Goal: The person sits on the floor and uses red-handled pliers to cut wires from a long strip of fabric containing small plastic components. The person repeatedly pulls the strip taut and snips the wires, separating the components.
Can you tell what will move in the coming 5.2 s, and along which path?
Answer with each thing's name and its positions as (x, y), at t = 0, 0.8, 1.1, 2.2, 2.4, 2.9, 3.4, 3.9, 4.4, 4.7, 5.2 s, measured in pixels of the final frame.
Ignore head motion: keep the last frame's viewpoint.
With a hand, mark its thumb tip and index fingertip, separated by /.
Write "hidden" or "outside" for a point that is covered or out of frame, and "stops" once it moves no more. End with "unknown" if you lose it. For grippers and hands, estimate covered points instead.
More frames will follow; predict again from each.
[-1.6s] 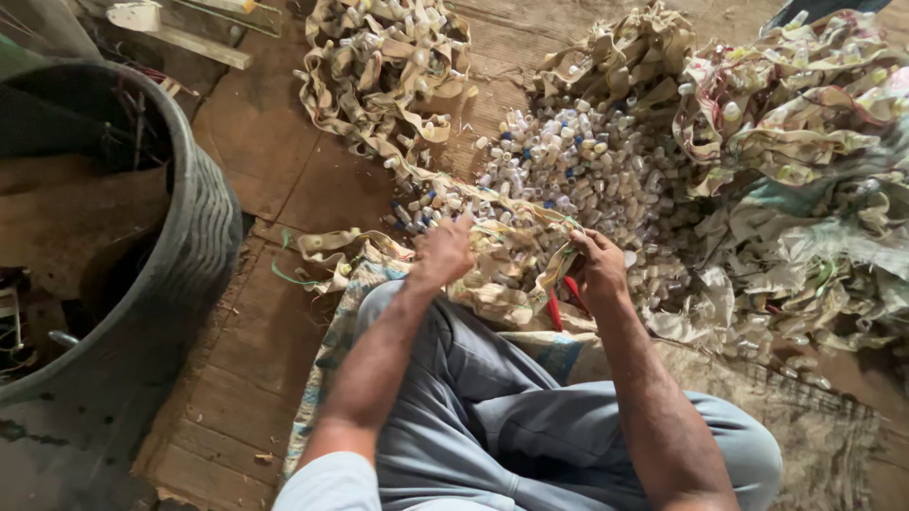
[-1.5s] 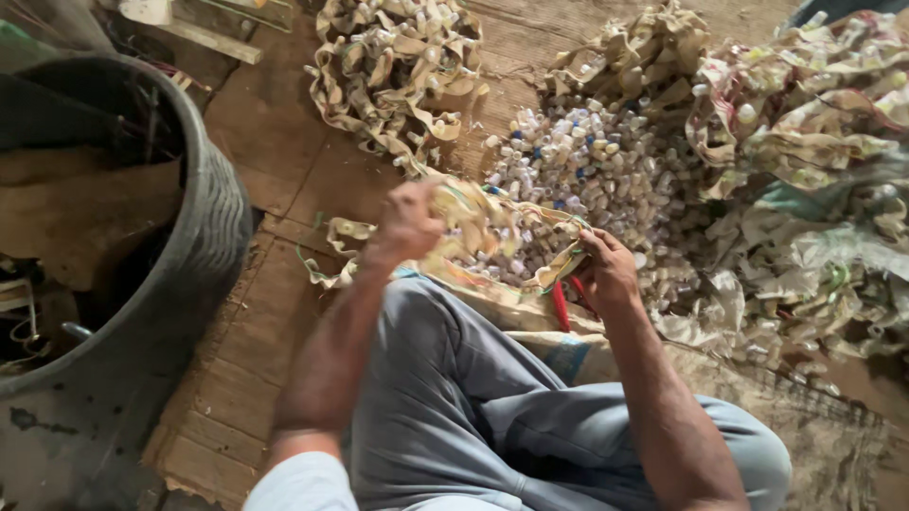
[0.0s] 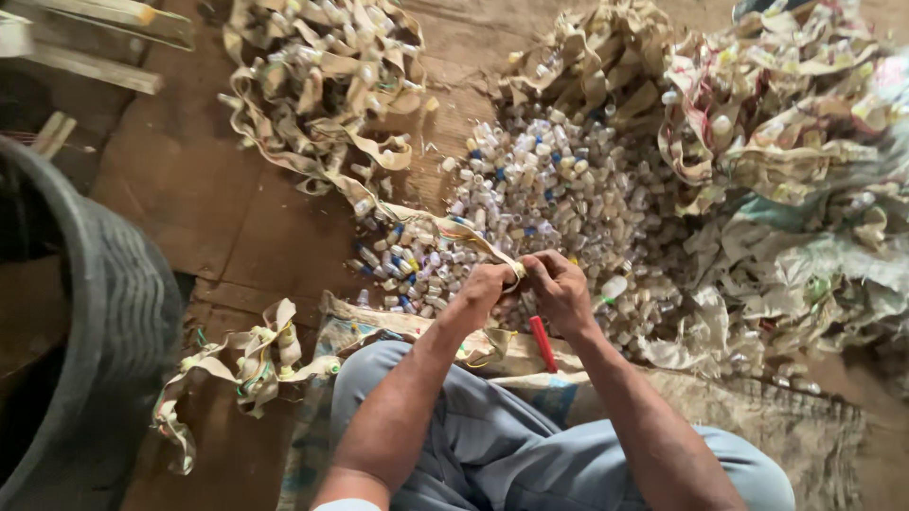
long beige fabric strip with wires and small bulbs: (508, 267) (501, 263) (508, 260) (505, 266) (507, 273) (510, 273) (536, 274) (513, 251) (509, 258) (510, 265) (528, 269)
left hand: (509, 268)/(517, 283) (509, 250)/(521, 263) (520, 261)/(522, 278) (498, 246)/(502, 269) (499, 248)/(500, 266) (502, 251)/(501, 267) (541, 287)/(538, 285) (514, 243)/(522, 266) (503, 238)/(503, 268) (507, 240)/(503, 270) (540, 294)/(538, 308)
right hand: (530, 261)/(524, 266) (529, 280)/(531, 270) (562, 267)/(573, 244) (523, 279)/(526, 280) (526, 272)/(527, 273) (530, 278)/(525, 276) (550, 249)/(545, 243) (528, 262)/(526, 259) (527, 265)/(527, 253) (544, 263)/(536, 255) (537, 263)/(535, 247)

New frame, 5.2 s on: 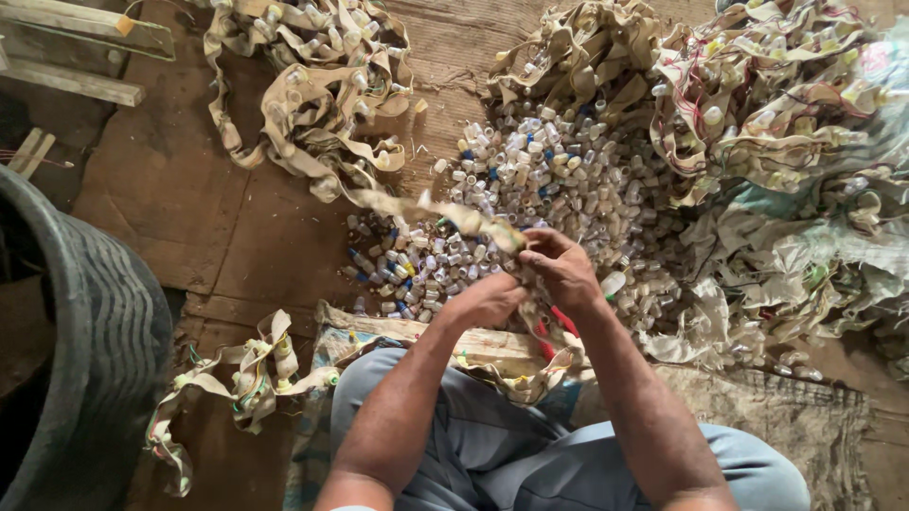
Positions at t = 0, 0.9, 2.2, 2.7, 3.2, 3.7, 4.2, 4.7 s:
long beige fabric strip with wires and small bulbs: (520, 263) (517, 253) (523, 256) (502, 241) (510, 256) (519, 264) (486, 238) (513, 247)
left hand: (533, 288)/(532, 302) (518, 254)/(516, 266) (526, 285)/(525, 294) (498, 239)/(505, 233) (505, 247)/(515, 249) (524, 273)/(534, 278) (497, 234)/(502, 238) (506, 241)/(517, 244)
right hand: (529, 257)/(526, 240) (536, 247)/(535, 249) (531, 253)/(524, 243) (522, 257)/(522, 237) (525, 257)/(523, 254) (529, 246)/(519, 247) (489, 283)/(487, 273) (530, 247)/(532, 254)

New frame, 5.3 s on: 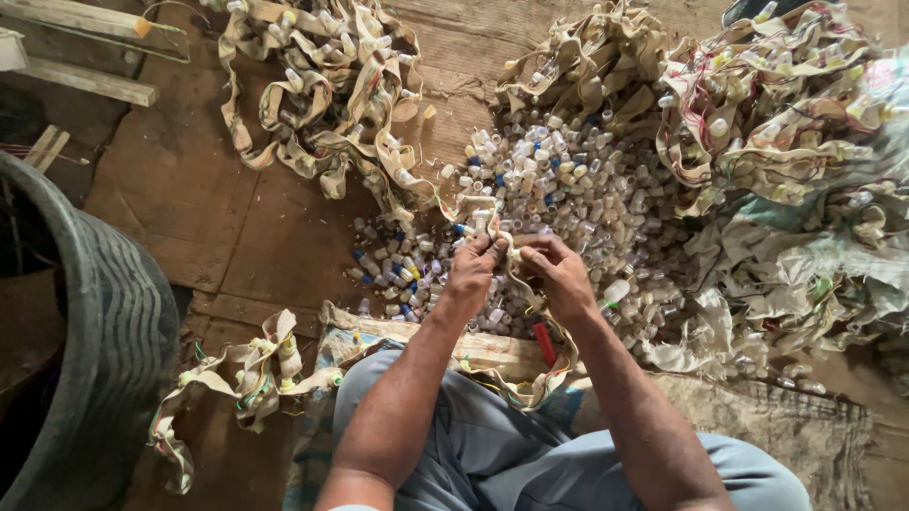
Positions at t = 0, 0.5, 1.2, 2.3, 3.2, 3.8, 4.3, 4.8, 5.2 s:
long beige fabric strip with wires and small bulbs: (508, 251) (534, 269) (509, 260) (508, 262) (520, 258) (508, 255) (512, 256) (497, 258) (498, 257)
small whitish plastic bulb cap: hidden hidden hidden hidden hidden hidden hidden (517, 253) (585, 216)
left hand: (504, 239)/(513, 242) (536, 280)/(546, 282) (505, 249)/(508, 249) (503, 246)/(500, 244) (518, 257)/(526, 259) (510, 245)/(515, 247) (511, 245)/(515, 248) (502, 241)/(503, 248) (505, 247)/(506, 251)
right hand: (527, 260)/(529, 242) (544, 243)/(531, 239) (514, 259)/(514, 258) (525, 261)/(528, 248) (536, 253)/(538, 242) (521, 259)/(526, 249) (526, 252)/(524, 250) (528, 261)/(526, 253) (559, 246)/(562, 229)

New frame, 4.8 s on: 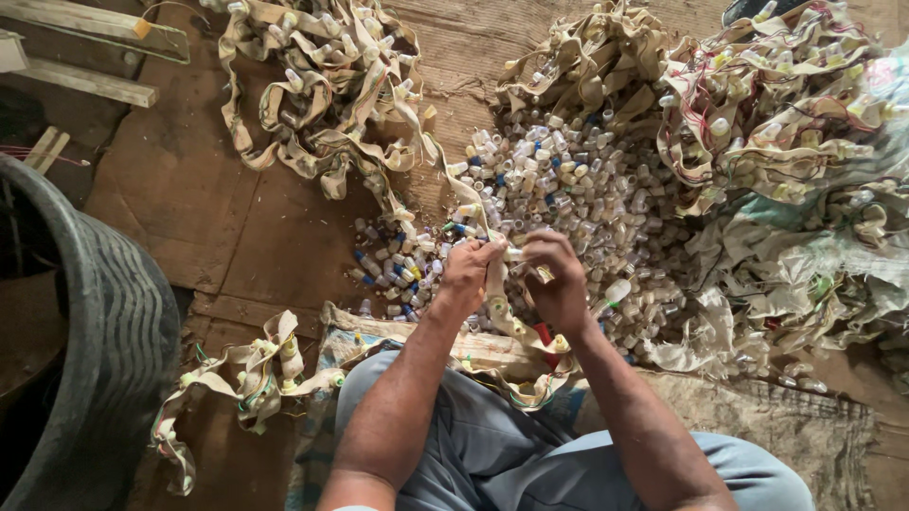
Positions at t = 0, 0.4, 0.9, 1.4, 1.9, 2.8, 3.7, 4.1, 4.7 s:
long beige fabric strip with wires and small bulbs: (497, 258) (498, 257) (534, 279) (529, 258) (521, 256) (534, 268) (509, 263) (512, 267) (512, 272)
small whitish plastic bulb cap: (517, 254) (585, 217) hidden hidden hidden hidden hidden hidden hidden
left hand: (502, 242)/(503, 249) (505, 247)/(506, 252) (533, 315)/(537, 321) (533, 259)/(540, 266) (520, 258)/(516, 267) (529, 282)/(527, 282) (512, 263)/(510, 273) (505, 260)/(506, 261) (507, 264)/(505, 276)
right hand: (527, 261)/(526, 254) (559, 247)/(562, 230) (541, 250)/(523, 245) (545, 253)/(540, 237) (539, 249)/(534, 251) (557, 244)/(561, 235) (526, 261)/(523, 262) (522, 267)/(521, 261) (521, 282)/(522, 274)

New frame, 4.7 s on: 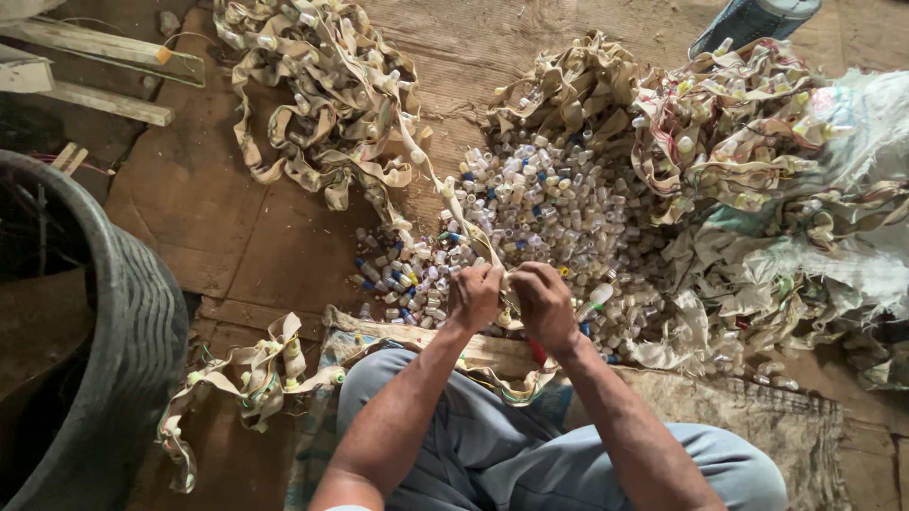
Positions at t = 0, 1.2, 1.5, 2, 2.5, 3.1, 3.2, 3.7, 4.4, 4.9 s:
long beige fabric strip with wires and small bulbs: (503, 275) (526, 261) (663, 219) (514, 262) (509, 262) (502, 263) (502, 262) (522, 267) (541, 261) (514, 270)
left hand: (498, 269)/(497, 281) (532, 309)/(532, 309) (493, 254)/(501, 262) (511, 261)/(524, 264) (503, 257)/(508, 263) (488, 259)/(495, 267) (488, 255)/(496, 261) (515, 275)/(527, 280) (532, 295)/(538, 306) (506, 266)/(513, 268)
right hand: (511, 283)/(512, 274) (528, 259)/(528, 240) (656, 253)/(664, 230) (514, 299)/(528, 252) (520, 272)/(517, 287) (511, 277)/(510, 274) (512, 279)/(510, 274) (549, 258)/(547, 247) (536, 260)/(545, 228) (523, 268)/(523, 258)

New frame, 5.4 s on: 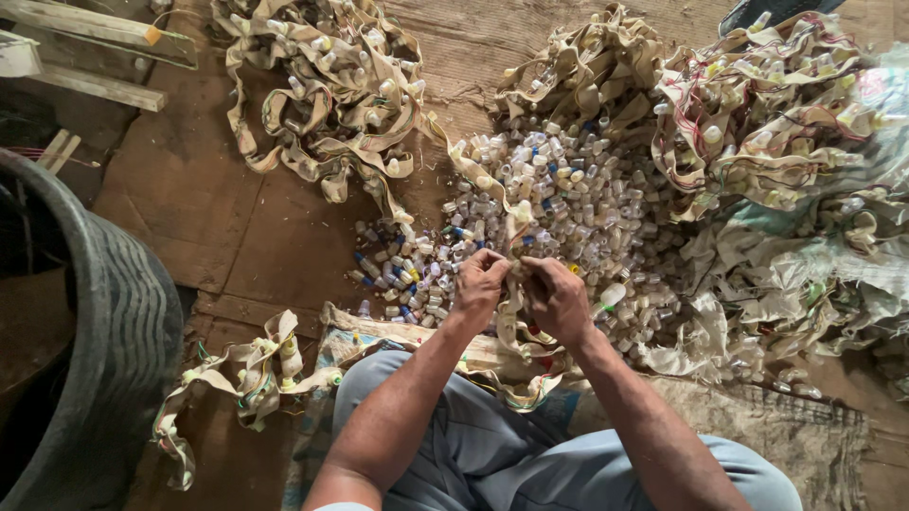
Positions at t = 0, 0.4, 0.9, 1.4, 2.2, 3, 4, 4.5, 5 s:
long beige fabric strip with wires and small bulbs: (513, 267) (512, 267) (516, 268) (540, 273) (516, 263) stops
left hand: (511, 260)/(512, 266) (508, 259)/(508, 267) (509, 263)/(509, 271) (533, 298)/(525, 300) (514, 258)/(514, 267) (511, 258)/(510, 267) (516, 261)/(523, 264) stops
right hand: (528, 275)/(526, 259) (524, 277)/(524, 263) (534, 269)/(533, 256) (548, 249)/(550, 243) (526, 266)/(526, 263) (541, 261)/(538, 252) (529, 268)/(530, 259) (532, 266)/(532, 257) (540, 266)/(539, 251)

